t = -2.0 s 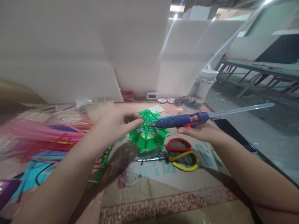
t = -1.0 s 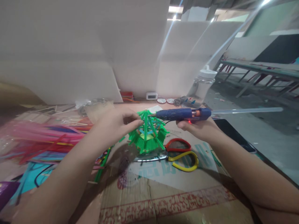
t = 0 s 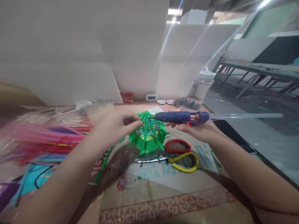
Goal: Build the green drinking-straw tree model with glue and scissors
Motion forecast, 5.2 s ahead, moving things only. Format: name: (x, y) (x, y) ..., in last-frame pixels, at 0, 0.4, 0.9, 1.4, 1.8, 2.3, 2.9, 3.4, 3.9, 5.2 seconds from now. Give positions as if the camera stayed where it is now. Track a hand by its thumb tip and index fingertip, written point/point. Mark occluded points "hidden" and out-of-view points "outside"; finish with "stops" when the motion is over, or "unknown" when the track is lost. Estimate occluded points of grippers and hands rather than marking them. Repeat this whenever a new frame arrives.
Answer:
blue hot glue gun: (181, 117) (181, 117) (181, 119) (181, 121) (180, 124) (190, 100) (162, 106) (162, 115) stops
short green straw piece: hidden hidden hidden hidden hidden (123, 127) (132, 127) (153, 137) (151, 136) (146, 127)
left hand: (143, 122)/(139, 127) (143, 122)/(139, 127) (143, 122)/(139, 127) (142, 122)/(138, 127) (143, 122)/(139, 127) (131, 115)/(133, 113) (133, 111)/(133, 114) (153, 124)/(153, 124) (154, 119)/(152, 121) (147, 113)/(148, 112)
right hand: (174, 128)/(172, 125) (173, 126)/(178, 127) (172, 129)/(175, 127) (171, 132)/(176, 129) (172, 135)/(173, 130) (185, 107)/(180, 112) (165, 109)/(167, 106) (156, 149)/(155, 156) (150, 145)/(152, 151) (149, 138)/(151, 146)

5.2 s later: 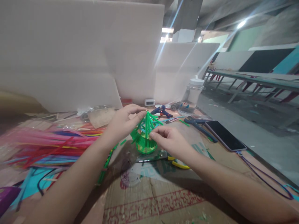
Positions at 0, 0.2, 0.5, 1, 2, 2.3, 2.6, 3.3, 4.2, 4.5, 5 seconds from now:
left hand: (147, 112)/(148, 113) (149, 114)/(147, 113) (149, 114)/(148, 114) (148, 114)/(148, 113) (148, 114)/(147, 113) (147, 111)/(148, 112) (131, 101)/(132, 111) (151, 140)/(148, 113) (146, 137)/(145, 111) (137, 122)/(141, 118) (147, 112)/(145, 110)
right hand: (149, 135)/(152, 142) (150, 134)/(151, 142) (155, 133)/(161, 138) (150, 138)/(152, 133) (152, 144)/(150, 141) (157, 130)/(155, 129) (160, 117)/(160, 120) (156, 127)/(150, 127) (158, 125)/(155, 121) (154, 130)/(144, 124) (147, 111)/(145, 111)

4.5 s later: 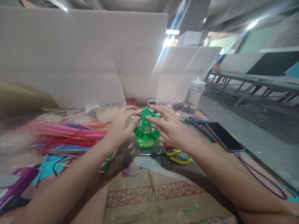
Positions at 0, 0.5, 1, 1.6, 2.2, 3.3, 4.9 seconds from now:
left hand: (139, 117)/(142, 114) (148, 109)/(147, 108) (148, 110)/(147, 109) (145, 106)/(142, 109) (146, 113)/(142, 117) (145, 112)/(138, 120) (138, 121)/(133, 124)
right hand: (154, 125)/(145, 119) (148, 109)/(147, 109) (151, 113)/(152, 114) (153, 110)/(154, 111) (152, 114)/(152, 117) (152, 114)/(152, 116) (163, 115)/(164, 117)

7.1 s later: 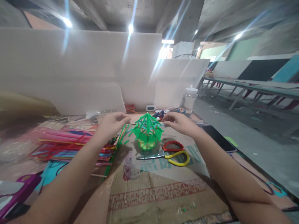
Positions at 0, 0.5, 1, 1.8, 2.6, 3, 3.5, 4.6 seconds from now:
left hand: (131, 117)/(130, 121) (131, 117)/(128, 125) (142, 111)/(143, 113) (146, 118)/(148, 114) (147, 118)/(149, 115) (146, 115)/(147, 116) (146, 118)/(147, 112) (148, 130)/(148, 113)
right hand: (163, 122)/(162, 122) (164, 117)/(163, 119) (152, 116)/(151, 117) (155, 125)/(148, 118) (157, 123)/(148, 117) (157, 122)/(149, 119) (156, 123)/(149, 120) (154, 129)/(152, 133)

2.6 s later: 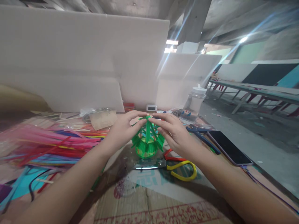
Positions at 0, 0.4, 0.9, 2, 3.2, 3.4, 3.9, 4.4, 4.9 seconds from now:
left hand: (147, 120)/(149, 116) (147, 117)/(147, 118) (145, 120)/(147, 113) (147, 136)/(149, 114) (145, 130)/(147, 113) (148, 137)/(148, 112) (150, 139)/(151, 111) (149, 135)/(149, 109) (146, 143)/(147, 114)
right hand: (160, 127)/(149, 120) (159, 127)/(150, 122) (158, 128)/(149, 124) (155, 135)/(153, 140) (152, 141)/(152, 142) (155, 137)/(157, 136) (150, 138)/(152, 138) (155, 131)/(154, 132) (159, 127)/(155, 121)

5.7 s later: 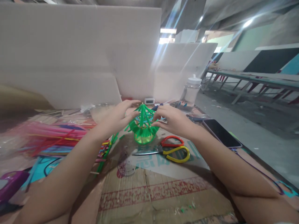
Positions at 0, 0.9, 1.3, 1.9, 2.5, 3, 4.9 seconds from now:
red and yellow handled scissors: (165, 150) (165, 150) (165, 150) (166, 150) (178, 133) (176, 132) (174, 132)
left hand: (140, 112)/(141, 103) (140, 117)/(141, 106) (139, 111)/(140, 104) (143, 114)/(142, 104) (142, 126)/(144, 102) stops
right hand: (153, 122)/(156, 122) (148, 123)/(143, 122) (168, 140)/(166, 138) (174, 154)/(164, 148) (178, 143)/(172, 138) (175, 139)/(170, 138) (175, 136)/(170, 140)

